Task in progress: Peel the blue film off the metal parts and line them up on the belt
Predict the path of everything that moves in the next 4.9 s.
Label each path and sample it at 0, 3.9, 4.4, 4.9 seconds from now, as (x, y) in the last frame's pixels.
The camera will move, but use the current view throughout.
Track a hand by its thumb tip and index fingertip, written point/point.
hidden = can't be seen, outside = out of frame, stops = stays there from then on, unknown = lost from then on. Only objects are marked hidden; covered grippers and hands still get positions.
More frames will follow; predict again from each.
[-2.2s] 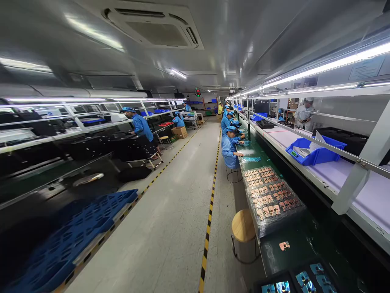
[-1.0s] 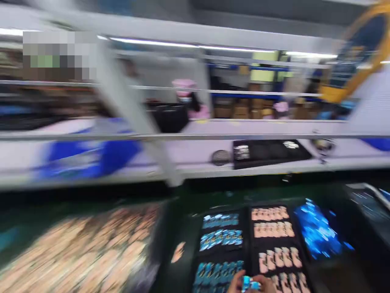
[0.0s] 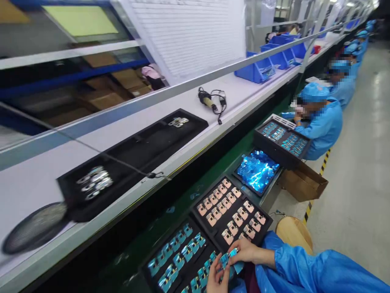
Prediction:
black foam tray of blue-filmed parts: (183, 262) (192, 264) (187, 261) (187, 261)
small blue-filmed metal part: (229, 257) (251, 199) (254, 192) (250, 192)
left hand: (227, 262)/(221, 257) (221, 266)/(210, 279) (240, 214)/(228, 213) (244, 230)/(236, 228)
right hand: (227, 270)/(228, 257) (253, 199)/(255, 198) (256, 193)/(258, 191) (252, 191)/(254, 189)

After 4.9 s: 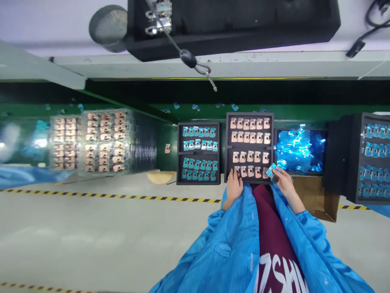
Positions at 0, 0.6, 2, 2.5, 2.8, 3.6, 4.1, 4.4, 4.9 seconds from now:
small copper plate with blue film: hidden hidden hidden (296, 132) (297, 128) (301, 121) (297, 133) (292, 139) (287, 137)
small blue-filmed metal part: (271, 171) (273, 174) (263, 171) (277, 122) (269, 104) (287, 105) stops
left hand: (239, 177)/(236, 170) (244, 181)/(243, 171) (263, 172)/(260, 172) (277, 120)/(271, 118) (269, 107)/(267, 105) (300, 122)/(295, 124) (296, 136)/(292, 135) (291, 139)/(287, 137) (287, 136)/(284, 136)
right hand: (272, 169)/(275, 168) (275, 172)/(278, 170) (267, 172)/(268, 172) (296, 131)/(295, 129) unknown

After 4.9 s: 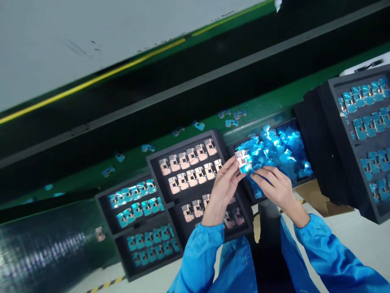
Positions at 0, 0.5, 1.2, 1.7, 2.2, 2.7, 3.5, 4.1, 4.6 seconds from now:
small copper plate with blue film: (243, 160) (182, 229) (193, 227) (192, 206) (196, 205) (195, 209) stops
small copper plate with blue film: (240, 114) (240, 114) (240, 114) (240, 114) (240, 114) (256, 104) (255, 147) (254, 160) (260, 160)
left hand: (240, 160)/(240, 157) (177, 230)/(178, 227) (187, 235)/(189, 227) (191, 214)/(190, 206) (190, 218)/(191, 209) (221, 205)/(223, 194) (260, 156)/(258, 156) (265, 166)/(262, 160) (261, 167)/(257, 162)
right hand: (258, 179)/(248, 179) (279, 157)/(276, 148) (278, 164)/(279, 150) (280, 165)/(279, 152) (273, 154)/(272, 143) (261, 109)/(260, 102) (260, 149)/(259, 149) (270, 158)/(264, 156) (273, 171)/(261, 168)

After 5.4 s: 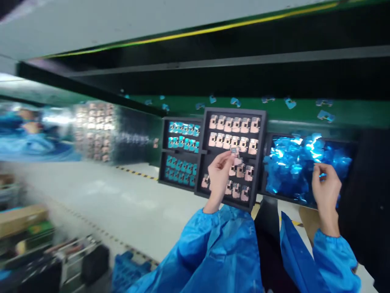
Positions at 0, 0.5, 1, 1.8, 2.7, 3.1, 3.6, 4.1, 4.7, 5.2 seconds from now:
small copper plate with blue film: (235, 152) (205, 168) (207, 165) hidden hidden hidden hidden hidden (207, 170) (207, 170)
bunch of blue-filmed metal parts: hidden hidden (332, 117) (328, 106) (327, 112) (315, 133) (315, 142) (316, 143) (293, 150) (286, 166)
left hand: (233, 157)/(230, 154) (201, 166)/(203, 164) (205, 162)/(207, 162) (294, 111)/(303, 110) (289, 104)/(291, 97) (284, 108)/(285, 100) (291, 108)/(289, 101) (297, 117)/(295, 119) (285, 154)/(286, 147) (285, 178)/(283, 163)
right hand: (315, 170)/(312, 168) (327, 173)/(332, 161) (339, 140)/(341, 131) (330, 110)/(327, 107) (319, 112)/(323, 113) (310, 129)/(309, 133) (309, 139)/(308, 139) (316, 138)/(311, 137) (293, 153)/(290, 150) (283, 168)/(287, 165)

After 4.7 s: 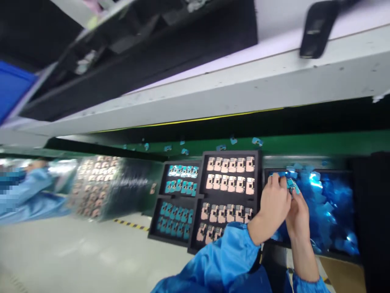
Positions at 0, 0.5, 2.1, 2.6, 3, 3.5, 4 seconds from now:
black foam tray of blue-filmed parts: (177, 200) (177, 200) hidden (157, 224) (173, 202) (192, 193) (187, 196)
bunch of blue-filmed metal parts: (291, 186) (288, 205) outside outside outside outside outside
left hand: (285, 190)/(285, 181) (289, 220)/(285, 200) unknown
right hand: (292, 190)/(290, 185) (285, 206)/(290, 201) outside outside outside outside outside/(268, 288)

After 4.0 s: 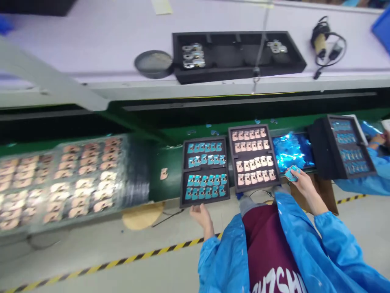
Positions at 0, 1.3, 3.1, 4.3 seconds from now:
bunch of blue-filmed metal parts: (292, 173) (300, 136) (292, 123) (290, 130)
left hand: (203, 202)/(196, 200) (281, 160)/(278, 156) (280, 123)/(283, 119) (286, 128)/(289, 130)
right hand: (289, 170)/(291, 168) (298, 136)/(297, 136) (290, 122)/(292, 122) (294, 132)/(290, 129)

